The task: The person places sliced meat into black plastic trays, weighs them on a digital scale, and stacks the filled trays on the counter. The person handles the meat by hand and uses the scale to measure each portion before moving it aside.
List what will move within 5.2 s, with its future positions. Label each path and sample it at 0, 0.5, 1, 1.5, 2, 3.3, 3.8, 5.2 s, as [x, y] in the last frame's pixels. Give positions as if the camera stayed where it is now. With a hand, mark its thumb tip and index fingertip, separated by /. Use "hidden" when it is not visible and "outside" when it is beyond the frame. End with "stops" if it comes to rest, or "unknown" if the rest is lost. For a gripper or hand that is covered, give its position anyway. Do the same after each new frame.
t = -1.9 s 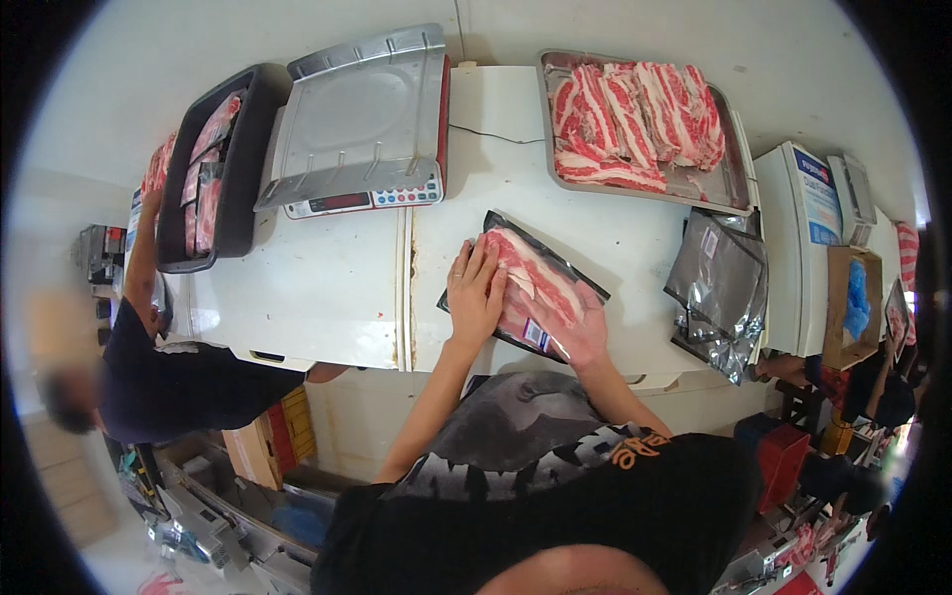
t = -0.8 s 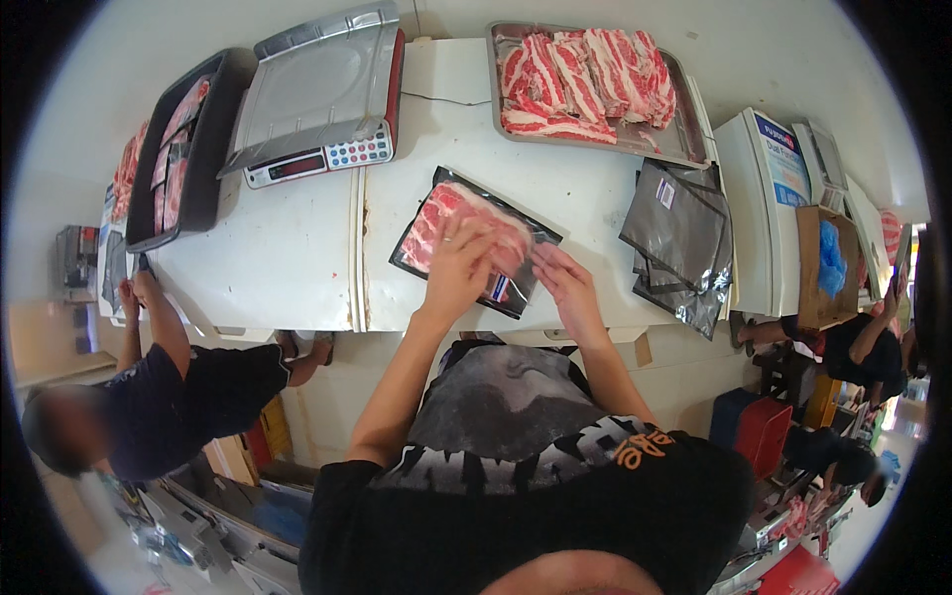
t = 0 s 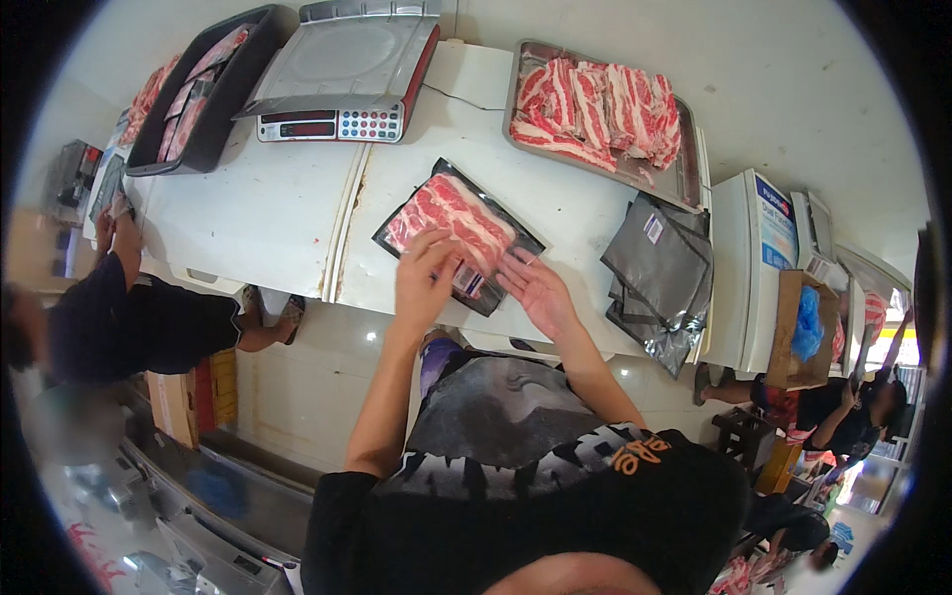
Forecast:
black vacuum bag filled with sliced meat: [458, 235] [450, 238] [454, 236] [398, 253] [123, 86] [190, 86] stops
black vacuum bag with barcode label: [657, 257] [657, 257] [657, 257] [657, 257] [657, 257] [657, 257] [656, 256] [433, 229]
left hand: [451, 257]/[454, 246] [477, 296]/[483, 325] [486, 301]/[482, 323] [333, 230]/[339, 265] [89, 111]/[92, 126] [255, 233]/[267, 251] [373, 241]/[376, 262] [407, 256]/[397, 242]
right hand: [531, 264]/[516, 249] [529, 239]/[532, 254] [531, 231]/[540, 249] [445, 134]/[449, 160] [158, 20]/[166, 28] [380, 75]/[381, 86] [641, 279]/[662, 277] [641, 267]/[675, 242]

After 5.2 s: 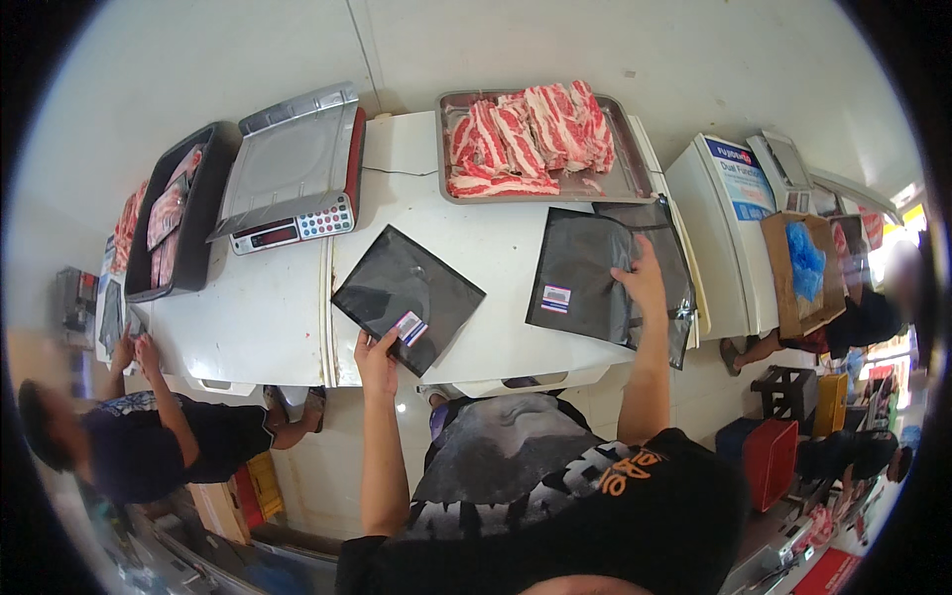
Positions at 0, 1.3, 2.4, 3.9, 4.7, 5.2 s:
black vacuum bag with barcode label: [408, 299] [392, 311] [375, 302] [386, 305] [405, 301] [413, 302]
black vacuum bag with barcode label: [586, 278] [629, 276] stops
bundle of marbled meat slices: [503, 184] [498, 181] [438, 301] [486, 335] [440, 327] [409, 323]
left hand: [391, 329]/[380, 319] [415, 369]/[414, 388] [394, 300]/[408, 274] [432, 330]/[428, 331] [446, 341]/[444, 336] [454, 351]/[451, 345]
right hand: [615, 273]/[642, 236] [525, 187]/[536, 175] [487, 331]/[488, 297] [486, 316]/[459, 322] [442, 312]/[423, 317] [407, 309]/[382, 300]

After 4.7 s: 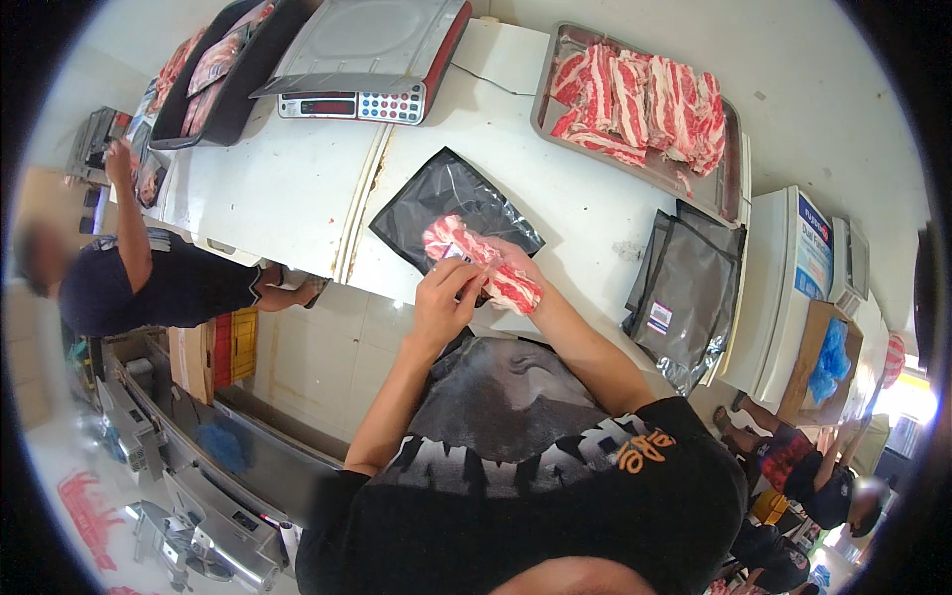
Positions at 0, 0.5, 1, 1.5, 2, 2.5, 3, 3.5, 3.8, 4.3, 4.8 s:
black vacuum bag with barcode label: [454, 220] [462, 225] [459, 229] [461, 235] [467, 234] [465, 226] [466, 232] [467, 229] [466, 232] [466, 231] [474, 231]
bundle of marbled meat slices: [482, 263] [460, 249] [448, 242] [448, 246] [458, 236] [454, 236] [455, 232] [454, 231] [451, 236] [448, 238] [444, 231]
left hand: [482, 279]/[482, 273] [485, 292]/[485, 285] [489, 291]/[487, 286] [398, 231]/[396, 234] [400, 230]/[397, 233] [435, 248]/[427, 223] [433, 247]/[437, 220] [433, 240]/[435, 218] [430, 239]/[430, 216] [408, 233]/[397, 208] [409, 235]/[398, 215]
right hand: [486, 244]/[464, 241] [453, 230]/[428, 210] [430, 231]/[421, 216] [436, 256]/[446, 235] [450, 226]/[457, 205] [463, 251]/[452, 229] [501, 277]/[477, 259] [469, 254]/[460, 239] [466, 261]/[445, 229] [439, 241]/[422, 204] [431, 243]/[419, 221]

